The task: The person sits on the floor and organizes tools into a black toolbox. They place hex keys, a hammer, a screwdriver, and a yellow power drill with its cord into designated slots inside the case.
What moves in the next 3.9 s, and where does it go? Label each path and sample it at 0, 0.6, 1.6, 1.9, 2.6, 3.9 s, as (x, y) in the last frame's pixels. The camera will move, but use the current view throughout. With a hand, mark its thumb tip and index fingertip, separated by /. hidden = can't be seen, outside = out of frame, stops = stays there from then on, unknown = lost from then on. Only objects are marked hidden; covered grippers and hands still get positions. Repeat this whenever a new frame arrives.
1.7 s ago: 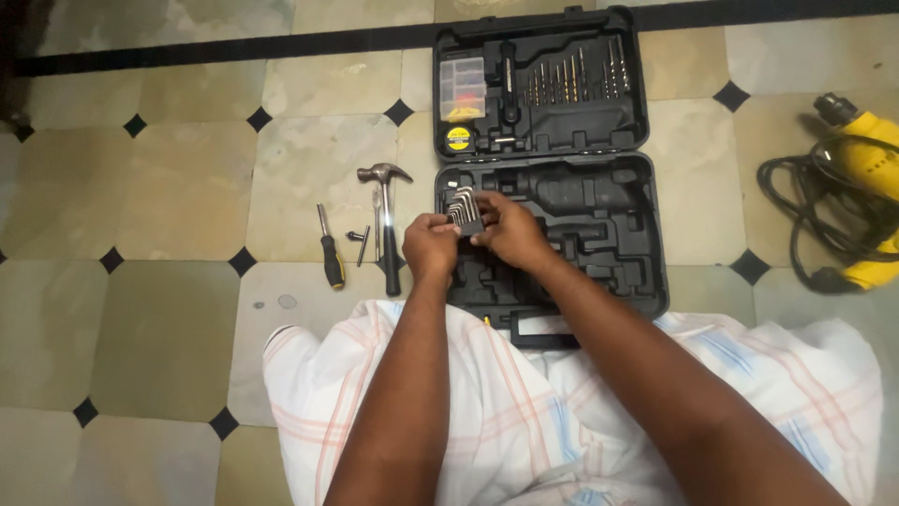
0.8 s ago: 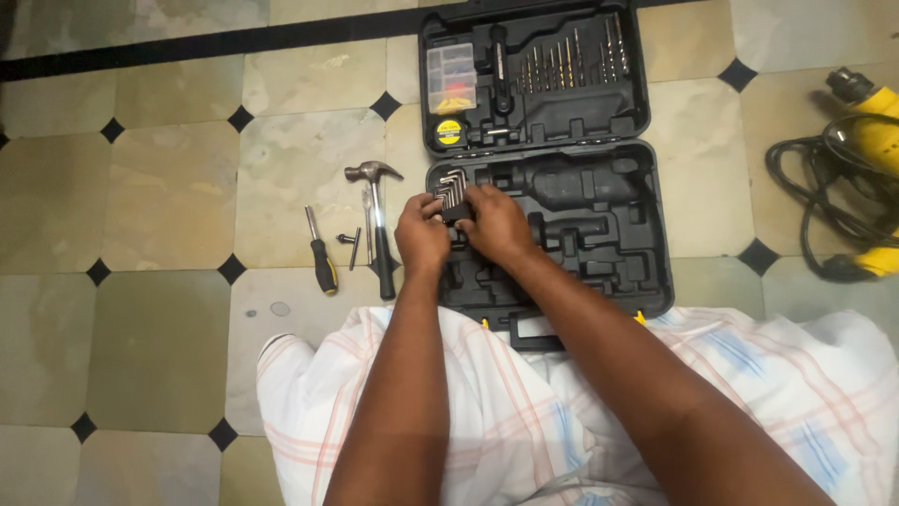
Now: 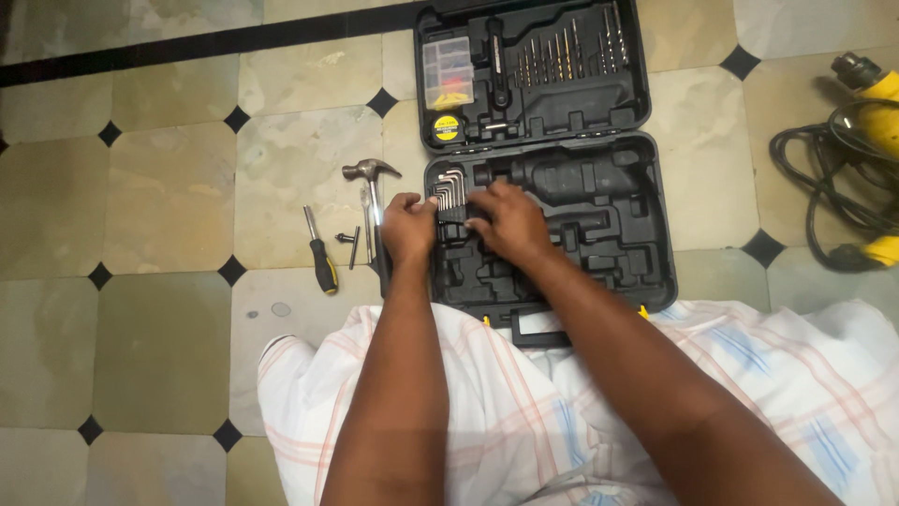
hex key set in black holder: (449, 195) (450, 192) (452, 183) (451, 182) (453, 180) (464, 171)
left hand: (434, 200)/(416, 199) (437, 194)/(424, 200) (446, 203)/(418, 180) (454, 214)/(444, 168) (458, 213)/(455, 172) (437, 235)/(431, 235)
right hand: (469, 225)/(472, 197) (466, 223)/(465, 208) (491, 201)/(488, 174) (545, 287)/(537, 267) (530, 279)/(531, 261) (599, 236)/(577, 220)

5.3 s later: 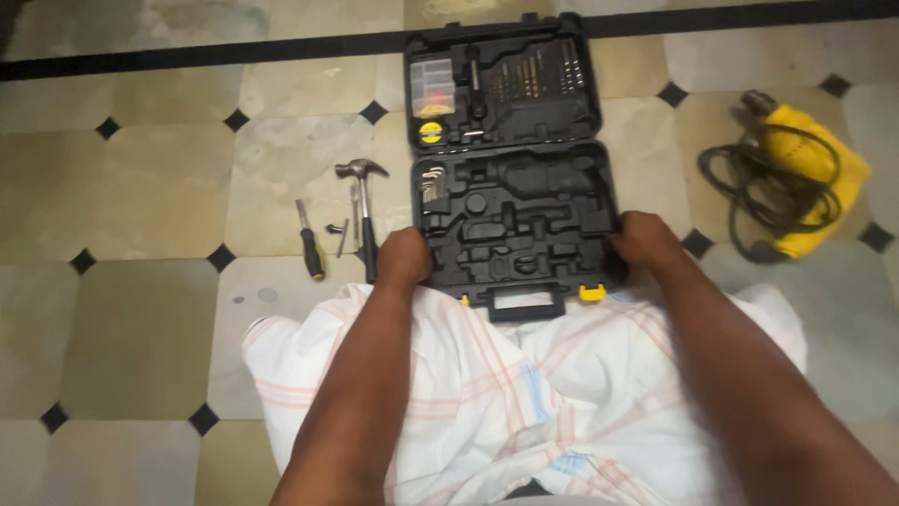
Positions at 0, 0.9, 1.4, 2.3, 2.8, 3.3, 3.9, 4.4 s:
flat spade drill bit: (355, 216) (355, 216) (355, 216) (368, 219) (495, 220) (536, 226) (522, 244) (527, 246)
left hand: (421, 250)/(419, 247) (361, 221)/(365, 210) (356, 248)/(353, 246) (349, 247)/(342, 244) (483, 251)/(484, 252) (487, 229)/(481, 212) (491, 254)/(497, 242) (503, 253)/(505, 245)
right hand: (614, 238)/(623, 232) (619, 214)/(626, 206) (608, 203)/(610, 201) (603, 201)/(605, 198) (524, 266)/(517, 245) (565, 242)/(559, 232) (560, 247)/(556, 241) (551, 244)/(545, 241)

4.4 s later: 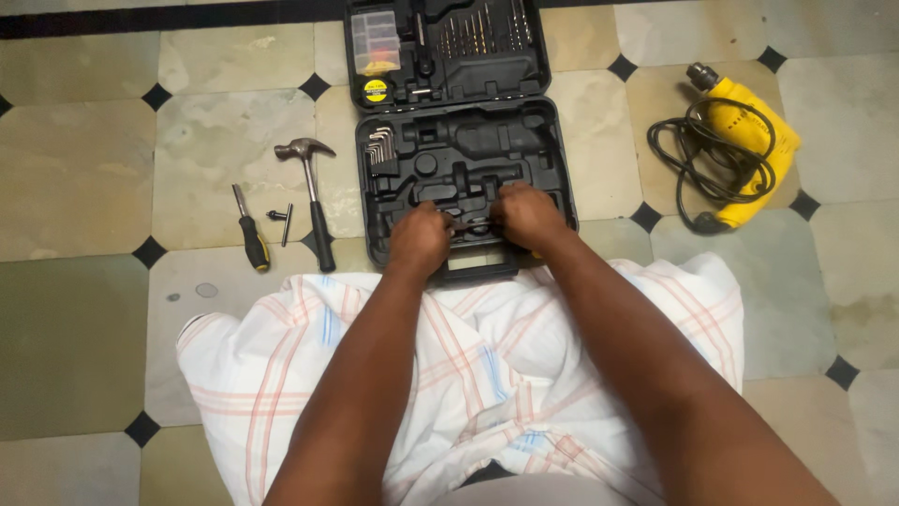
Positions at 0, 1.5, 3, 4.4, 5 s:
flat spade drill bit: (475, 224) (478, 223) (502, 209) stops
drill chuck key: (284, 221) (284, 221) hidden (393, 208) (396, 202)
left hand: (451, 231)/(452, 222) (453, 233)/(452, 233) (297, 246)/(296, 227) (396, 210)/(384, 212) (397, 206)/(387, 207)
right hand: (501, 220)/(494, 217) (495, 221)/(495, 218) (609, 138)/(603, 133) (536, 240)/(542, 215) (549, 227)/(555, 207)

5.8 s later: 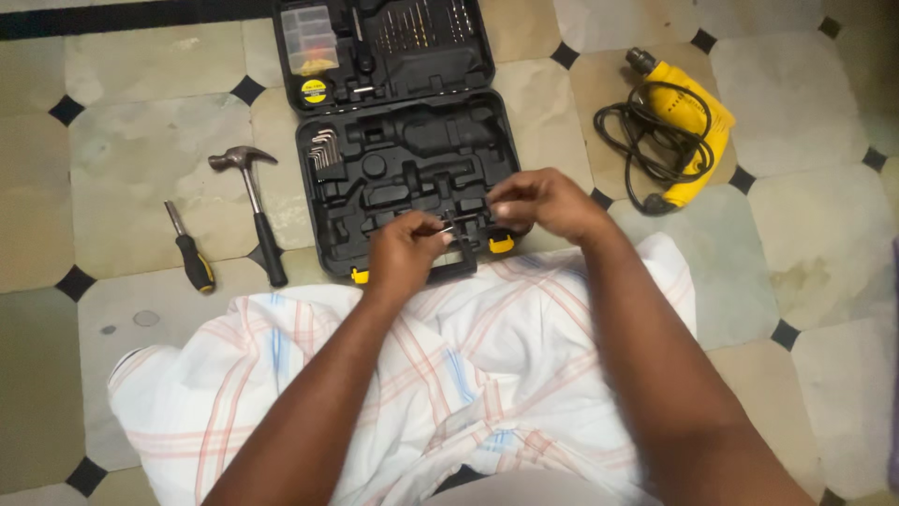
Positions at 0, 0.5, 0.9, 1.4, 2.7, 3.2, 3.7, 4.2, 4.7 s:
drill chuck key: (444, 232) (460, 223) (490, 207) (502, 205) (509, 208) (511, 208) hidden hidden hidden
left hand: (445, 236)/(442, 229) (461, 229)/(454, 221) (485, 232)/(485, 228) (489, 217)/(489, 215) (496, 250)/(492, 228) stops
right hand: (505, 211)/(496, 200) (469, 228)/(455, 208) (490, 208)/(482, 182) (511, 206)/(502, 197) (517, 212)/(506, 200) (516, 212)/(508, 200) (518, 212)/(511, 199) (515, 218)/(508, 202) (516, 224)/(506, 205)

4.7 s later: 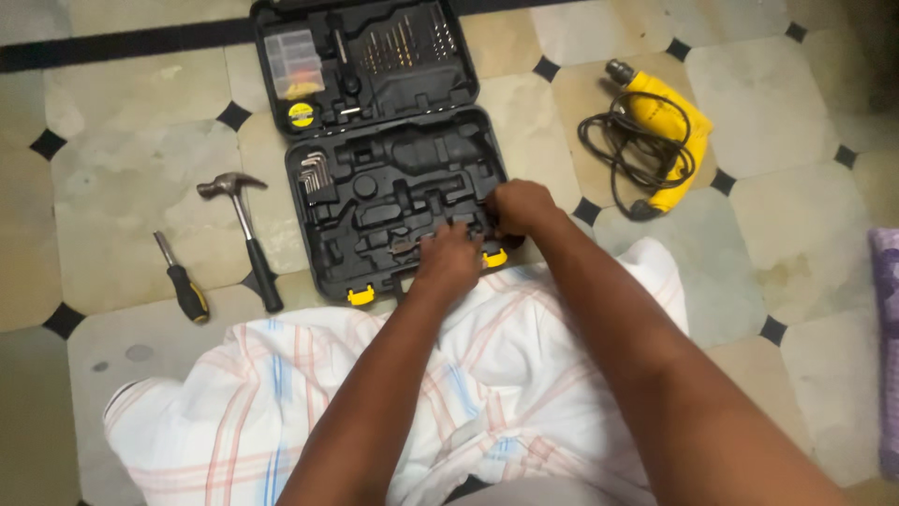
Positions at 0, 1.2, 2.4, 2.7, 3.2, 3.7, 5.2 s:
black and yellow screwdriver: (181, 278) (181, 278) (181, 278) (181, 278) (181, 278) (181, 278) (216, 262)
left hand: (481, 262)/(478, 243) (484, 271)/(474, 248) (473, 264)/(467, 240) (471, 266)/(465, 244) (424, 251)/(418, 240) (425, 297)/(435, 290) (223, 277)/(214, 288)
right hand: (505, 235)/(494, 217) (502, 227)/(492, 218) (490, 223)/(479, 215) (488, 228)/(479, 215) (525, 196)/(523, 186) (499, 222)/(495, 216) (461, 265)/(459, 256)

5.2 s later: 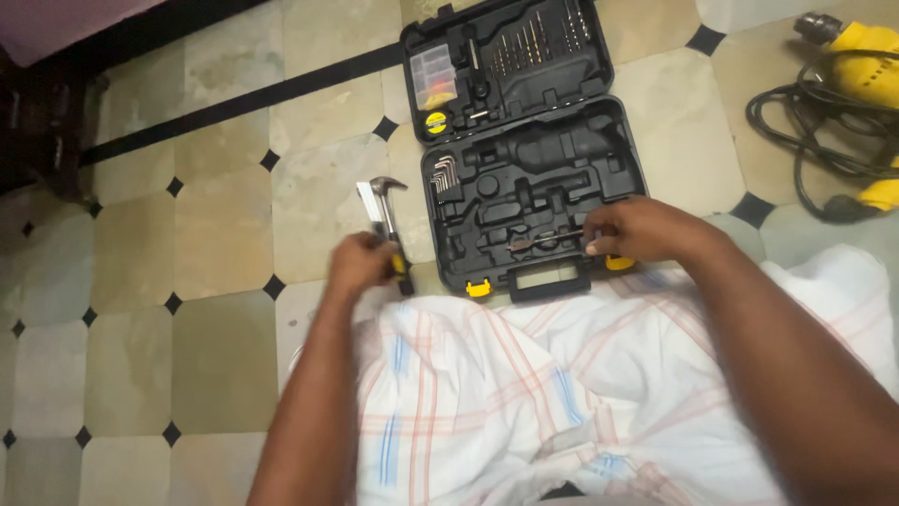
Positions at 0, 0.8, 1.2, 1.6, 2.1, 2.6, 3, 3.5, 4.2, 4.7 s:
black and yellow screwdriver: (385, 236) (441, 250) (441, 248) (441, 245) (443, 243) (445, 253) (446, 254) (447, 250) (448, 240) (444, 241)
left hand: (390, 248)/(386, 256) (451, 268)/(437, 277) (450, 262)/(432, 263) (451, 258)/(432, 253) (452, 255)/(432, 254) (441, 216)/(439, 196) (444, 210)/(437, 203) (449, 206)/(438, 185) (410, 194)/(408, 180) (388, 226)/(384, 227)
right hand: (592, 254)/(594, 244) (585, 259)/(581, 242) (582, 264)/(577, 246) (531, 282)/(516, 254) (452, 301)/(448, 257) (452, 291)/(450, 262) (451, 292)/(445, 263) (451, 289)/(449, 260) (459, 288)/(452, 256) (458, 272)/(461, 265)

